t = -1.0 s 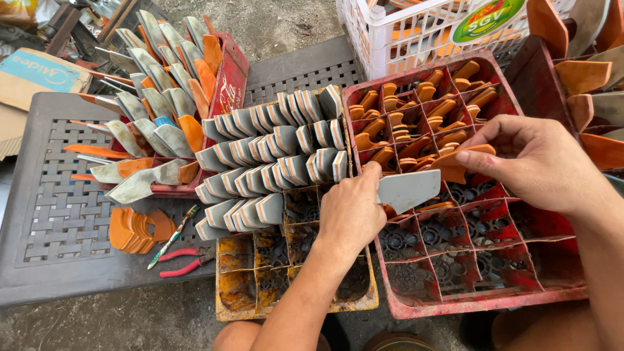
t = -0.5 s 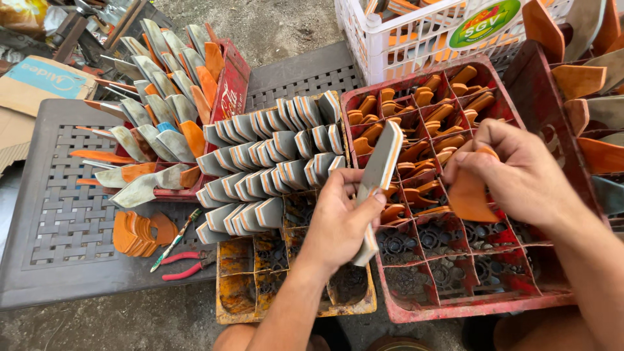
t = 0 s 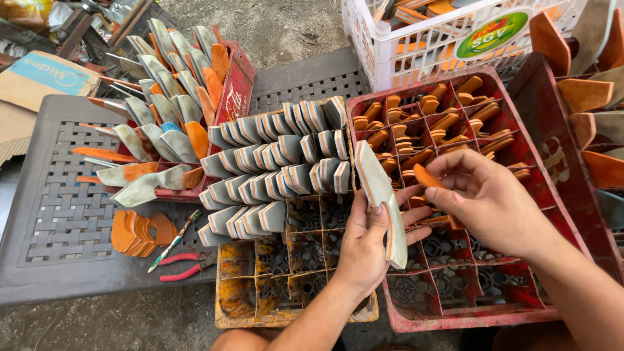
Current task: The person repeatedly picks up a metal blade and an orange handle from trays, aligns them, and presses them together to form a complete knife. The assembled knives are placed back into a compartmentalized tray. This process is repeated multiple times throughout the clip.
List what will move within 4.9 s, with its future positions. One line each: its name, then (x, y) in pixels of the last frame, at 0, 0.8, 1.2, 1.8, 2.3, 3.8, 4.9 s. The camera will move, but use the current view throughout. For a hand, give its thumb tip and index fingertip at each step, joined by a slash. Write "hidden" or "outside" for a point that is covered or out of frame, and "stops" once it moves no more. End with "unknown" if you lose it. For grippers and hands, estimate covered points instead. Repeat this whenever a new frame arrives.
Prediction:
gray layered knife blade: (378, 190) (382, 193) (384, 194) (401, 188) (381, 187) (433, 161) (433, 162)
orange handle piece: (432, 184) (406, 236) (407, 238) (421, 223) (416, 229) (420, 225) (421, 228)
left hand: (378, 200)/(390, 182) (385, 211)/(391, 184) (386, 211)/(391, 184) (417, 233)/(423, 207) (411, 236)/(426, 212) (433, 269)/(415, 216) (430, 271)/(412, 202)
right hand: (430, 193)/(431, 170) (404, 224)/(401, 203) (405, 224)/(401, 206) (421, 224)/(416, 189) (422, 279)/(406, 180) (450, 203)/(453, 188) (452, 206)/(454, 196)

